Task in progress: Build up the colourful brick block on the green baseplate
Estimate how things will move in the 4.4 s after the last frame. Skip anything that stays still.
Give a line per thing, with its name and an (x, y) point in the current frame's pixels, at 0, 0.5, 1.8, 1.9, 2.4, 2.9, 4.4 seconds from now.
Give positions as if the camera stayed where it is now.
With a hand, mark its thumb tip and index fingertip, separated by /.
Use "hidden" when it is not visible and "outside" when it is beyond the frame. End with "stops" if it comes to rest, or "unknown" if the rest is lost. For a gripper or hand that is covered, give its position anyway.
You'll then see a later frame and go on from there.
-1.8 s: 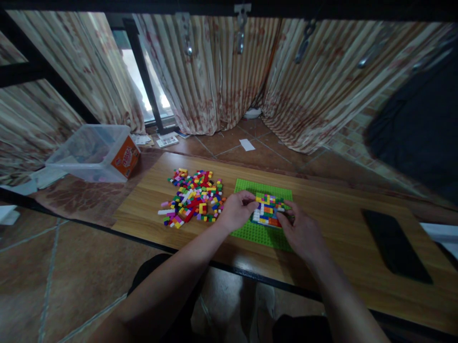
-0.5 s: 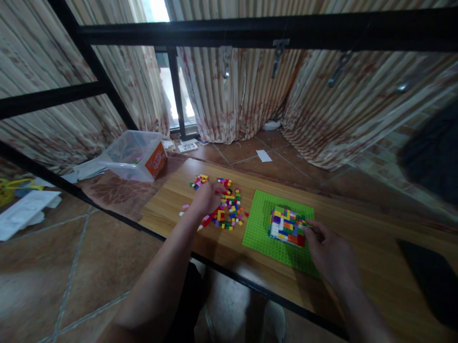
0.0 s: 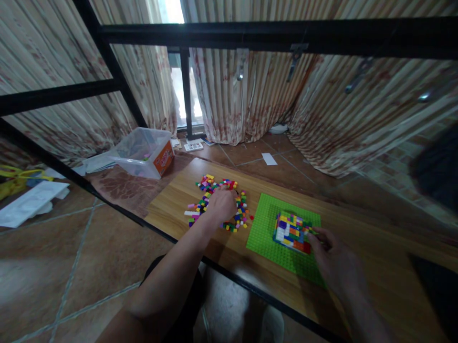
yellow brick: hidden hidden hidden (284, 229) (272, 226) (277, 221) hidden
left hand: (232, 201)/(235, 202) (231, 205)/(235, 201) (303, 227)/(291, 228) (298, 223)/(287, 224) (279, 221)/(276, 224) (282, 224)/(279, 229) (280, 226)/(280, 230)
right hand: (310, 234)/(310, 232) (309, 234)/(309, 231) (300, 225)/(295, 227) (307, 224)/(301, 226) (290, 228)/(284, 230) (288, 227)/(282, 230) (291, 226)/(287, 229)

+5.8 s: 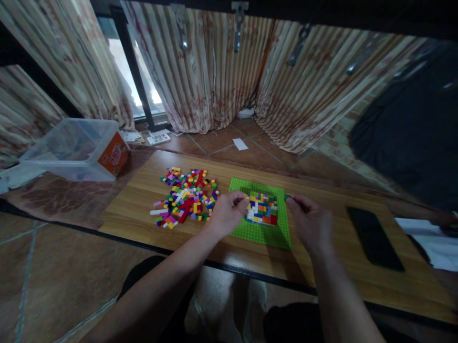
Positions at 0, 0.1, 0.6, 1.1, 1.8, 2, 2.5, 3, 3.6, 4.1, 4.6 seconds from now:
dark green brick: (288, 197) (283, 202) (270, 203) (272, 199) (272, 199) (272, 199) (273, 201) (271, 202) (271, 201) (276, 200) (270, 200)
right hand: (286, 199)/(282, 198) (285, 203)/(280, 202) (275, 207)/(268, 207) (273, 207)/(265, 208) (274, 208)/(267, 209) (273, 207)/(267, 207) (276, 204)/(272, 207) (274, 209)/(268, 209) (272, 209)/(264, 212) (279, 203)/(275, 202) (272, 205)/(266, 205)

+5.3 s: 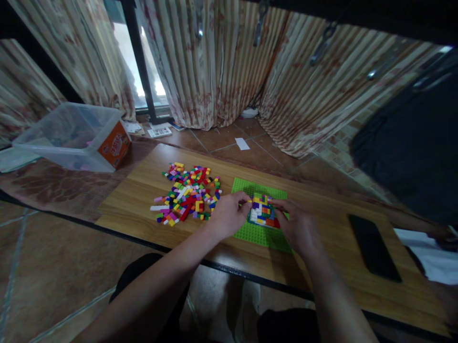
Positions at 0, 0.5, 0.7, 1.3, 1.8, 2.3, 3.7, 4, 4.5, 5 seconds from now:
yellow brick: (250, 202) (250, 202) (249, 202) (247, 202) (248, 201) (247, 201) (280, 208) (277, 211) (274, 213) (229, 232)
left hand: (249, 205)/(253, 207) (248, 204)/(252, 206) (247, 204)/(250, 206) (246, 204)/(250, 205) (247, 204)/(252, 204) (249, 203)/(249, 201) (248, 207)/(253, 208) (250, 211)/(255, 211) (250, 211)/(255, 212) (220, 195)/(225, 198)
right hand: (278, 210)/(269, 204) (276, 209)/(268, 205) (276, 209)/(266, 203) (282, 205)/(282, 198) (274, 204)/(276, 199) (289, 198)/(287, 197) (284, 211)/(281, 213) (281, 212)/(279, 213) (276, 213)/(274, 212) (235, 235)/(229, 237)

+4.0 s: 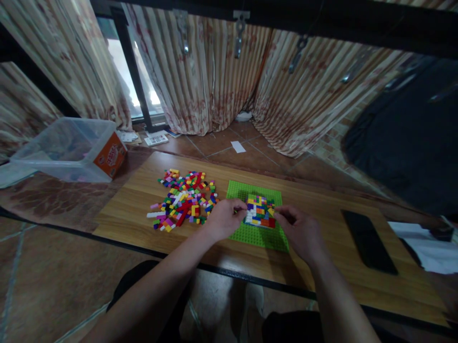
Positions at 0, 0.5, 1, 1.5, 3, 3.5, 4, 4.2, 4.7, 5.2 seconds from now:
yellow brick: (271, 212) (268, 213) (224, 235) (212, 228) hidden hidden hidden hidden hidden hidden
left hand: (245, 212)/(250, 213) (244, 213)/(250, 213) (215, 199)/(220, 201) (208, 215)/(214, 217) (248, 211)/(249, 213) stops
right hand: (275, 212)/(273, 213) (270, 213)/(268, 212) (230, 237)/(225, 240) (217, 230)/(212, 230) (260, 207)/(258, 210) (257, 208)/(255, 211) (256, 208)/(255, 212) stops

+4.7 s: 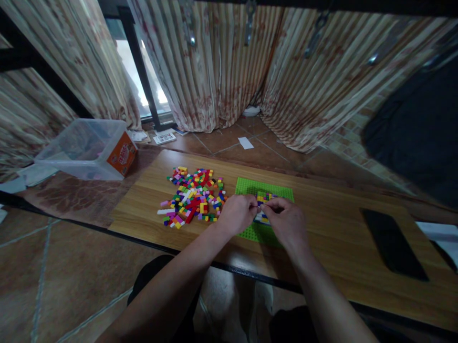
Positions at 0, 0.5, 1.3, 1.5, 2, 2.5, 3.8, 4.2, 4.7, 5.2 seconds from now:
small pink brick: (260, 205) (262, 205) (269, 198) (271, 199) (274, 198) (270, 202) (262, 207) hidden hidden hidden
left hand: (259, 208)/(258, 212) (257, 210)/(256, 213) (209, 204)/(215, 206) (210, 205)/(215, 206) (216, 198)/(221, 199) (259, 211)/(268, 202) (261, 210)/(265, 197) (243, 201)/(248, 195) (221, 193)/(223, 197) (228, 190)/(229, 192)
right hand: (264, 204)/(264, 209) (265, 203)/(266, 208) (269, 201)/(268, 206) (271, 200)/(269, 205) (275, 199)/(273, 205) (275, 200)/(272, 206) (265, 208)/(265, 211) (268, 206)/(267, 210) stops

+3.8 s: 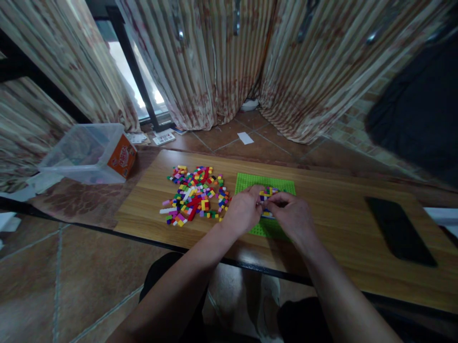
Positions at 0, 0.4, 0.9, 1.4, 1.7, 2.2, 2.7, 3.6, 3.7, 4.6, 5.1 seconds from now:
small red brick: (231, 199) (231, 199) (231, 199) (231, 199) hidden hidden hidden hidden hidden (265, 202) (284, 204)
left hand: (262, 204)/(266, 191) (243, 196)/(249, 190) (222, 190)/(224, 193) (228, 186)/(230, 188) (260, 197)/(264, 198) (261, 200)/(262, 197) (246, 206)/(258, 206) (251, 212)/(255, 211) (251, 213)/(255, 212) (272, 204)/(274, 194) (258, 200)/(261, 197)
right hand: (266, 202)/(266, 205) (268, 200)/(268, 204) (270, 201)/(269, 205) (270, 198)/(268, 202) (264, 198)/(260, 194) (269, 198)/(262, 198) (262, 205)/(256, 205) (264, 208)/(258, 209) (265, 209)/(258, 209) (271, 207)/(261, 202) (288, 204)/(283, 204)

